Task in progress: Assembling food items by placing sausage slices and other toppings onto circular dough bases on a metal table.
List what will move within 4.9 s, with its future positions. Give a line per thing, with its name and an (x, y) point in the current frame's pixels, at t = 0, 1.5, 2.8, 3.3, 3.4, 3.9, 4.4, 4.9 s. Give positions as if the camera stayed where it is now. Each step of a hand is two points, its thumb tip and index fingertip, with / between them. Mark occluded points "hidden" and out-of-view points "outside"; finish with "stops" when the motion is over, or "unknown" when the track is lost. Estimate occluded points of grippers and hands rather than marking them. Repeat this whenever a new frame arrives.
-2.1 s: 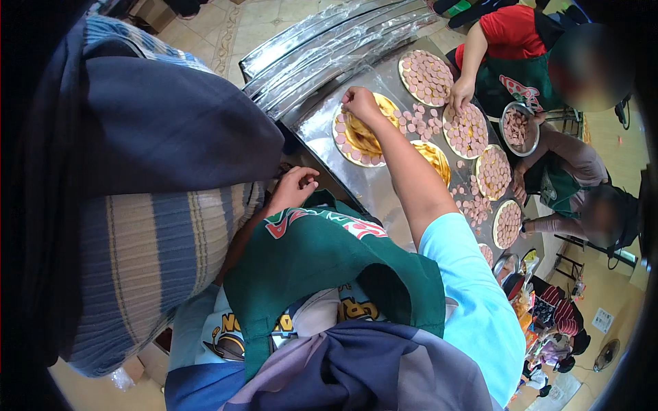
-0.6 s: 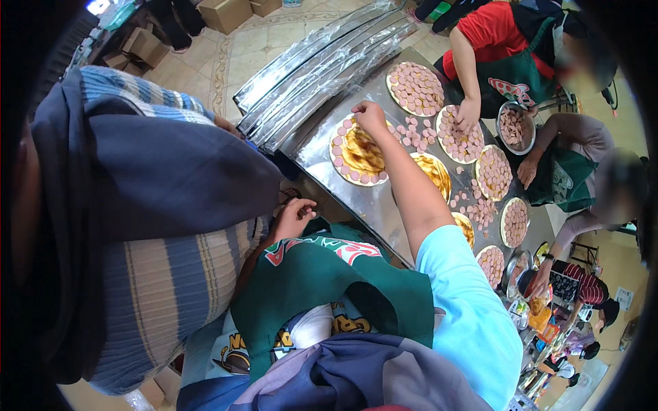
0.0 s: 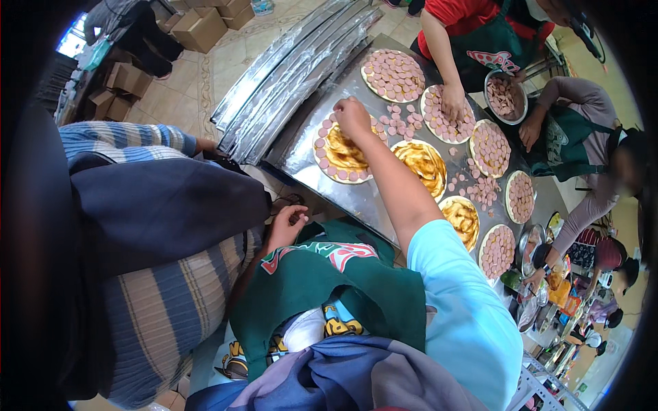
pink sausage slices: hidden (401, 122) (345, 113) (355, 112) (354, 112) (348, 117) (374, 121) (368, 113)
left hand: (306, 218)/(306, 209) (273, 168)/(285, 179) (284, 172)/(289, 182) (278, 166)/(289, 180) (278, 166)/(289, 180) (279, 167)/(290, 180) (273, 164)/(287, 179) (274, 162)/(285, 180)
right hand: (341, 111)/(341, 110) (403, 121)/(402, 119) (349, 111)/(347, 108) (357, 113)/(356, 111) (356, 112)/(355, 112) (354, 114)/(349, 113) (374, 105)/(372, 101) (369, 111)/(369, 107)

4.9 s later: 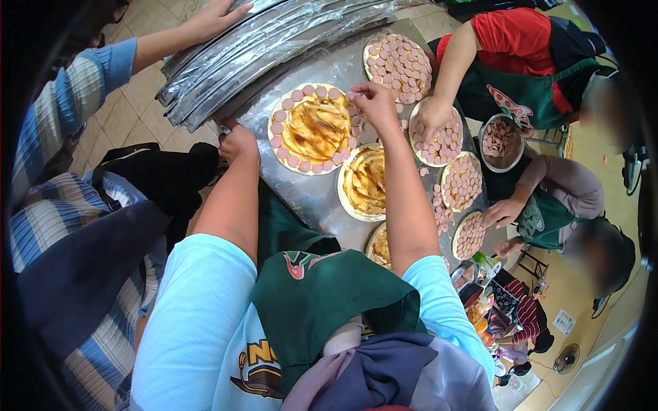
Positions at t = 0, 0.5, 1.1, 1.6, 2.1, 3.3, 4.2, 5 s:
pink sausage slices: (351, 97) (347, 100) (365, 114) (348, 118) (355, 114) hidden hidden hidden
left hand: (223, 118)/(231, 139) (222, 116)/(231, 139) (224, 117)/(233, 139) (222, 117)/(233, 139) (222, 116)/(232, 139) (224, 121)/(226, 138) (191, 12)/outside (241, 11)/(243, 1)
right hand: (353, 96)/(354, 90) (349, 101)/(353, 92) (366, 116)/(367, 110) (352, 118)/(353, 113) (366, 116)/(363, 108) (508, 280)/(512, 273) (340, 97)/(341, 91) (353, 111)/(356, 112)

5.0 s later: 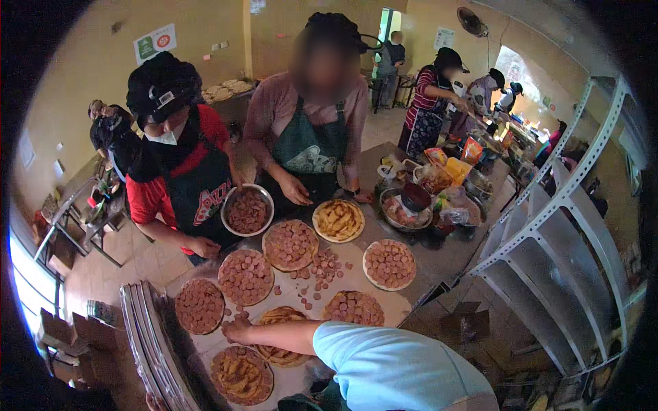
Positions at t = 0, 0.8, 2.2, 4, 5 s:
pink sausage slices: hidden (222, 324) (239, 328) (227, 339) hidden
left hand: (157, 397)/(151, 391) (158, 398)/(151, 394) (231, 401)/(232, 406) (243, 406)/outside outside
right hand: (233, 338)/(235, 335) (222, 321)/(223, 323) (233, 320)/(234, 327) (229, 340)/(223, 337) (231, 316)/(229, 309)

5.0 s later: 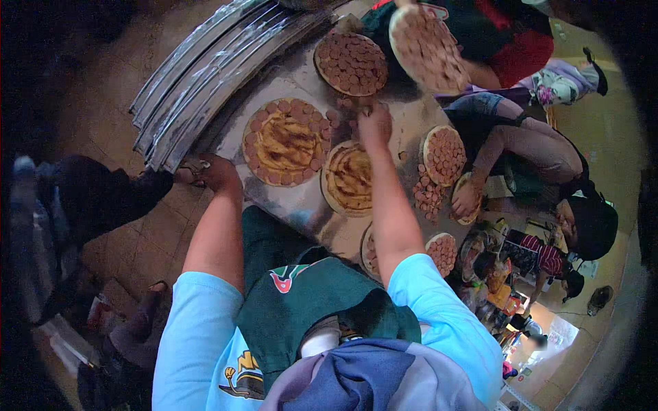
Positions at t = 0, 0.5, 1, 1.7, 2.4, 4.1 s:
pink sausage slices: hidden (366, 126) (362, 122) (328, 107) (288, 110) (356, 184)
left hand: (205, 153)/(200, 160) (213, 146)/(220, 162) (204, 151)/(216, 163) (206, 152)/(213, 167) (201, 149)/(208, 170) (217, 151)/(222, 153)
right hand: (360, 109)/(367, 103) (374, 116)/(378, 109) (365, 116)/(367, 113) (329, 105)/(329, 101) (287, 110)/(289, 106) (357, 185)/(358, 183)

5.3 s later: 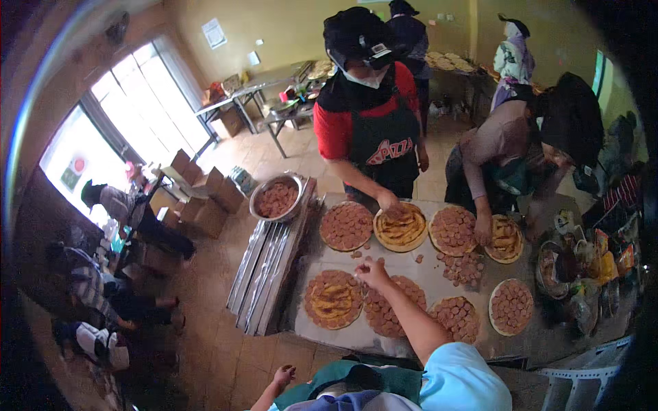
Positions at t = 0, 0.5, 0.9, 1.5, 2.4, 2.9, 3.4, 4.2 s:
pink sausage slices: (359, 272) (383, 296) (345, 297) (336, 293) (334, 290) (337, 297) (335, 302) (342, 303)
left hand: (293, 366)/(293, 366) (292, 337)/(293, 335) (267, 342)/(269, 339) (267, 350)/(269, 351) (267, 357)/(268, 358) (266, 354)/(268, 355) (264, 351)/(267, 352) (265, 345)/(267, 344)
right hand: (356, 272)/(357, 271) (381, 299)/(382, 296) (346, 295)/(345, 293) (331, 296)/(333, 293) (338, 290)/(335, 285) (334, 299)/(333, 292) (335, 303)/(336, 296) (341, 309)/(339, 302)

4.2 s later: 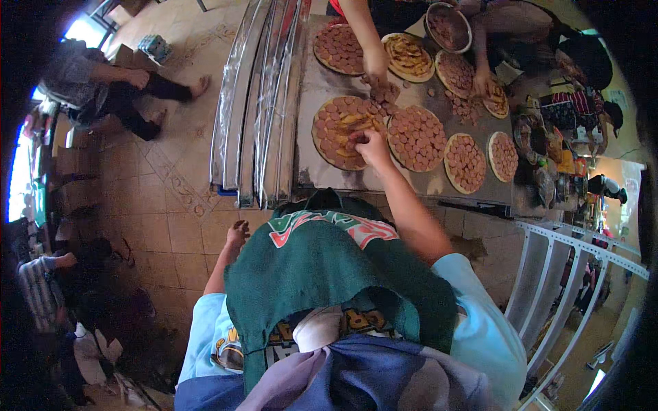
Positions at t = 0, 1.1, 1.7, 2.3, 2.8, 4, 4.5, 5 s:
pink sausage slices: hidden hidden hidden hidden (390, 82) (380, 89) (389, 105) (367, 147)
left hand: (247, 221)/(246, 219) (266, 166)/(265, 166) (324, 91)/(321, 91) (308, 95)/(304, 95) (310, 107)/(305, 106) (252, 215)/(250, 216) (247, 225)/(249, 226) (253, 226)/(252, 226)
right hand: (356, 147)/(352, 139) (384, 100)/(386, 96) (379, 83)/(374, 83) (370, 87)/(368, 88) (380, 86)/(381, 87) (373, 86)/(375, 89) (390, 98)/(385, 99) (363, 149)/(364, 147)

